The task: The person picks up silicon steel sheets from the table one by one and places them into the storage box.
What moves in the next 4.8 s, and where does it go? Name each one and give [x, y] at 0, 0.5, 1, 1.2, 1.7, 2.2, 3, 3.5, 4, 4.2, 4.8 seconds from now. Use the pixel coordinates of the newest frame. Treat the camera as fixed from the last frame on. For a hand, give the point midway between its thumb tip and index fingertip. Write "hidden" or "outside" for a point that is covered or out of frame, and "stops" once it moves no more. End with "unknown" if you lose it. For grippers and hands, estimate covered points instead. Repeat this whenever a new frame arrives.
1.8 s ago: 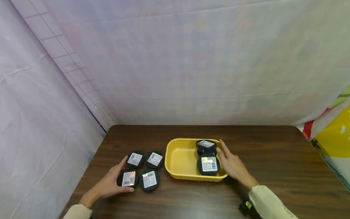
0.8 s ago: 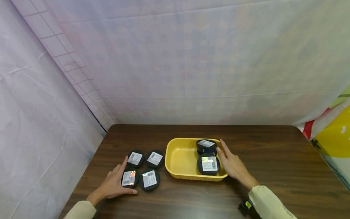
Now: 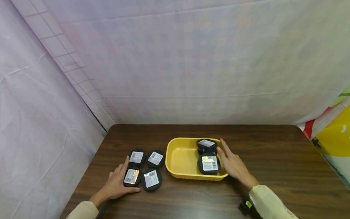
black round disc with white label: [132, 177] [131, 177] [129, 177] [127, 175] [127, 169] [128, 164] [135, 159] [140, 157] [147, 155] [150, 154] [156, 153]
left hand: [141, 170] [141, 170] [138, 169] [137, 167] [135, 162] [137, 158] [145, 152] [149, 151] [157, 149] [160, 148] [166, 147]

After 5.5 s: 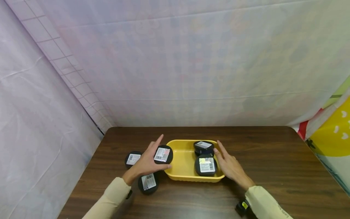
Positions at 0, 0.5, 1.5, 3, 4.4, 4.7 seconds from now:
black round disc with white label: [162, 155] [171, 156] [182, 156] [184, 162] [184, 164] [183, 164]
left hand: [173, 149] [181, 150] [190, 151] [192, 157] [193, 160] [191, 155]

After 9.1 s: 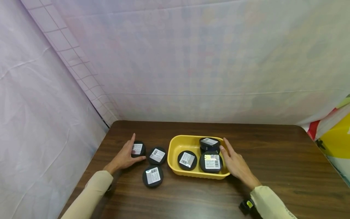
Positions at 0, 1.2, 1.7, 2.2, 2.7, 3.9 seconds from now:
black round disc with white label: [137, 149] [138, 147] [140, 146] [143, 146] [147, 145] [159, 144]
left hand: [146, 144] [148, 143] [150, 143] [153, 143] [157, 143] [169, 141]

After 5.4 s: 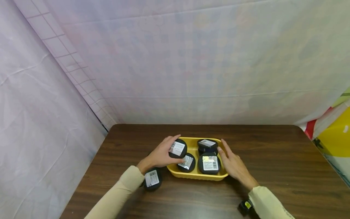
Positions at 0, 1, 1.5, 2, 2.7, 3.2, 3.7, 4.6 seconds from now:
black round disc with white label: [177, 148] [187, 152] stops
left hand: [187, 146] [196, 150] stops

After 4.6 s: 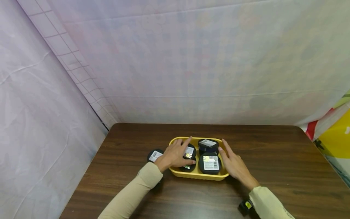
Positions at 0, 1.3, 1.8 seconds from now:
left hand: [198, 147] [193, 144] [181, 145]

